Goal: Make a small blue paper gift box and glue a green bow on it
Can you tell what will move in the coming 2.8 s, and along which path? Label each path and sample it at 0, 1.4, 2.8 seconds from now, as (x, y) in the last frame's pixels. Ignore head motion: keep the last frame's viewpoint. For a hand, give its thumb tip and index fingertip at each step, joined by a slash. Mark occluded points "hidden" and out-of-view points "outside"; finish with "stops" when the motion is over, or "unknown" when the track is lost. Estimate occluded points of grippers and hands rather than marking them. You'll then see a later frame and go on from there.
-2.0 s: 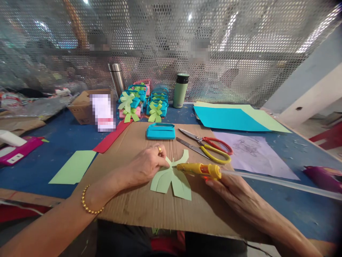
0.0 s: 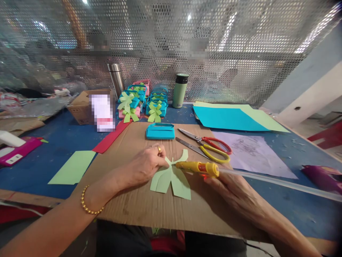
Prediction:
yellow hot glue gun: (201, 168) (202, 169) (210, 165)
left hand: (164, 161)/(168, 172) (163, 161)/(172, 158) (167, 148)/(170, 147)
right hand: (205, 175)/(200, 179) (209, 176)/(208, 189) (211, 173)/(201, 171)

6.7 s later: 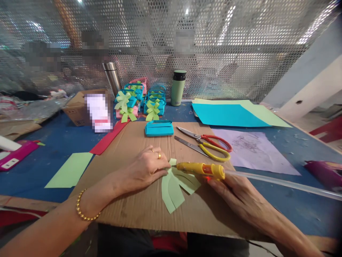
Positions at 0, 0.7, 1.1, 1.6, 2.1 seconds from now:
left hand: (169, 171)/(170, 172) (162, 167)/(166, 175) (163, 159)/(167, 162) (162, 172)/(167, 171) (165, 170)/(164, 176)
right hand: (206, 177)/(211, 191) (206, 178)/(214, 194) (205, 181)/(203, 188) (204, 179)/(201, 185) (204, 178)/(200, 182)

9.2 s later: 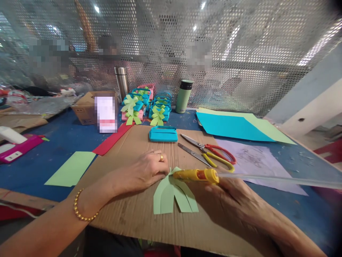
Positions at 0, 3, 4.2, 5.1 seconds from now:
left hand: (169, 174)/(165, 179) (157, 185)/(162, 192) (166, 175)/(166, 176) (165, 176)/(170, 179)
right hand: (206, 183)/(207, 194) (206, 186)/(212, 201) (205, 186)/(208, 198) (206, 185)/(206, 198)

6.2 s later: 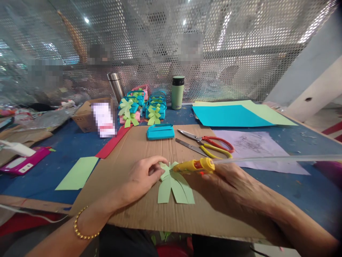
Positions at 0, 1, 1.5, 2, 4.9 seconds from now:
left hand: (163, 170)/(168, 166) (156, 168)/(168, 176) (156, 168)/(168, 176) (157, 168)/(170, 175) (156, 164)/(169, 162)

